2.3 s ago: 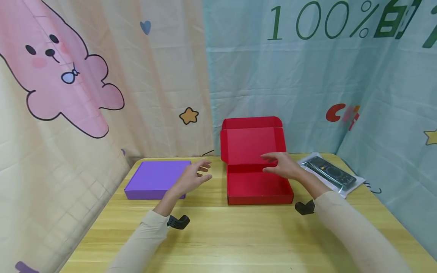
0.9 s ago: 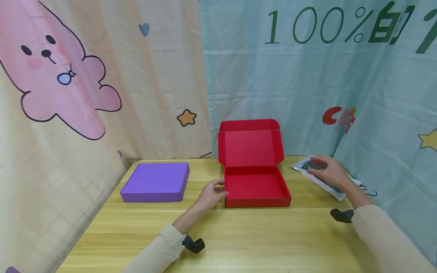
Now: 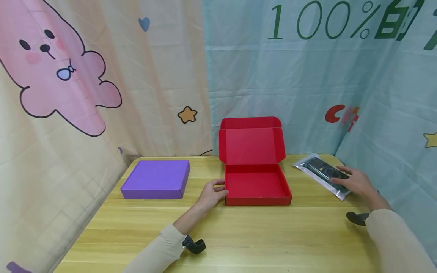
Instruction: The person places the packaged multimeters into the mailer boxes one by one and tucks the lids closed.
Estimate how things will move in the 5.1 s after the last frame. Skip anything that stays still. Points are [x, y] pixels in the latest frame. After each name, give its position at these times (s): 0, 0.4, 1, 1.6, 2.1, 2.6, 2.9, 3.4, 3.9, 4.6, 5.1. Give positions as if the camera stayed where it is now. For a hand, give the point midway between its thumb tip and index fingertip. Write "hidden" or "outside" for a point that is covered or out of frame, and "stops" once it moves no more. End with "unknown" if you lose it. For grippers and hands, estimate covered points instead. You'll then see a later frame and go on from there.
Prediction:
multimeter in plastic bag: [326, 174] [325, 173] [326, 172] [329, 165] [323, 158] [316, 155] [309, 156] [295, 161] [282, 166] [265, 176] [260, 180]
right hand: [335, 173] [337, 178] [337, 178] [342, 172] [336, 164] [327, 161] [320, 160] [305, 164] [292, 169] [275, 178] [269, 182]

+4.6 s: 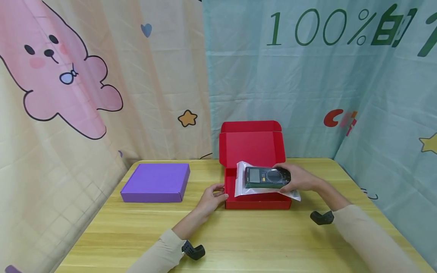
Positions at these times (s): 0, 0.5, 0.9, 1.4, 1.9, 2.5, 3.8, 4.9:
multimeter in plastic bag: [265, 179] [260, 183] [257, 184] [254, 185] [252, 185] [253, 186] stops
left hand: [226, 191] [226, 191] [226, 191] [226, 191] [226, 191] [225, 191] [225, 186] [216, 153]
right hand: [275, 181] [268, 185] [265, 185] [262, 186] [260, 186] [260, 187] [262, 174] [284, 147]

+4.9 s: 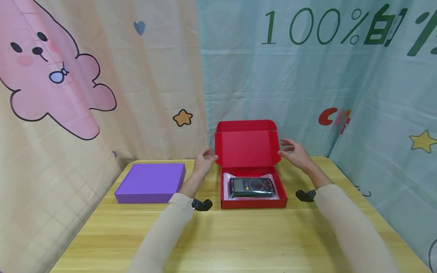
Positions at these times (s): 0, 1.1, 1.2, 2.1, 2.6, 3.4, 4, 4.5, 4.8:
left hand: [212, 152] [221, 155] [222, 155] [223, 164] [223, 168] [222, 171] [220, 166] [218, 167] [218, 171]
right hand: [279, 146] [272, 152] [272, 153] [273, 157] [273, 163] [274, 169] [280, 167] [284, 166] [284, 169]

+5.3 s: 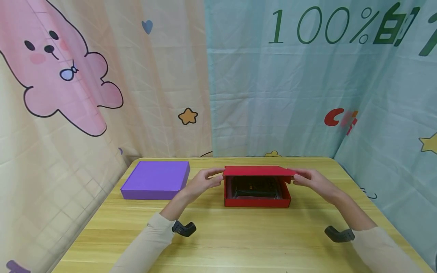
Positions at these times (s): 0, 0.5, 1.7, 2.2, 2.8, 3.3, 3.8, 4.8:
red cardboard mailer box: [257, 177] [257, 180] [258, 185] [258, 186] [257, 186] [258, 188] stops
left hand: [223, 174] [223, 178] [224, 188] [224, 191] [226, 187] [227, 190] stops
right hand: [290, 174] [290, 178] [291, 188] [289, 192] [284, 185] [283, 189] [282, 191] [264, 197]

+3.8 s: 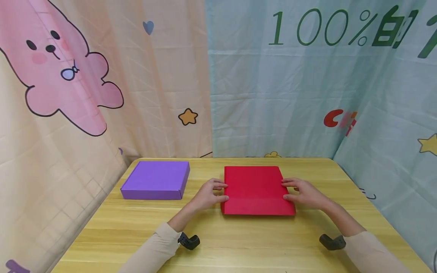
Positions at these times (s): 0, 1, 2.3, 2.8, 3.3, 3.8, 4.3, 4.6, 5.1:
left hand: [227, 193] [227, 193] [225, 208] [225, 209] [224, 206] [230, 189] [241, 199] stops
right hand: [282, 192] [264, 197] [264, 198] [263, 198] [263, 196] [278, 193] [291, 201] [291, 205] [289, 207]

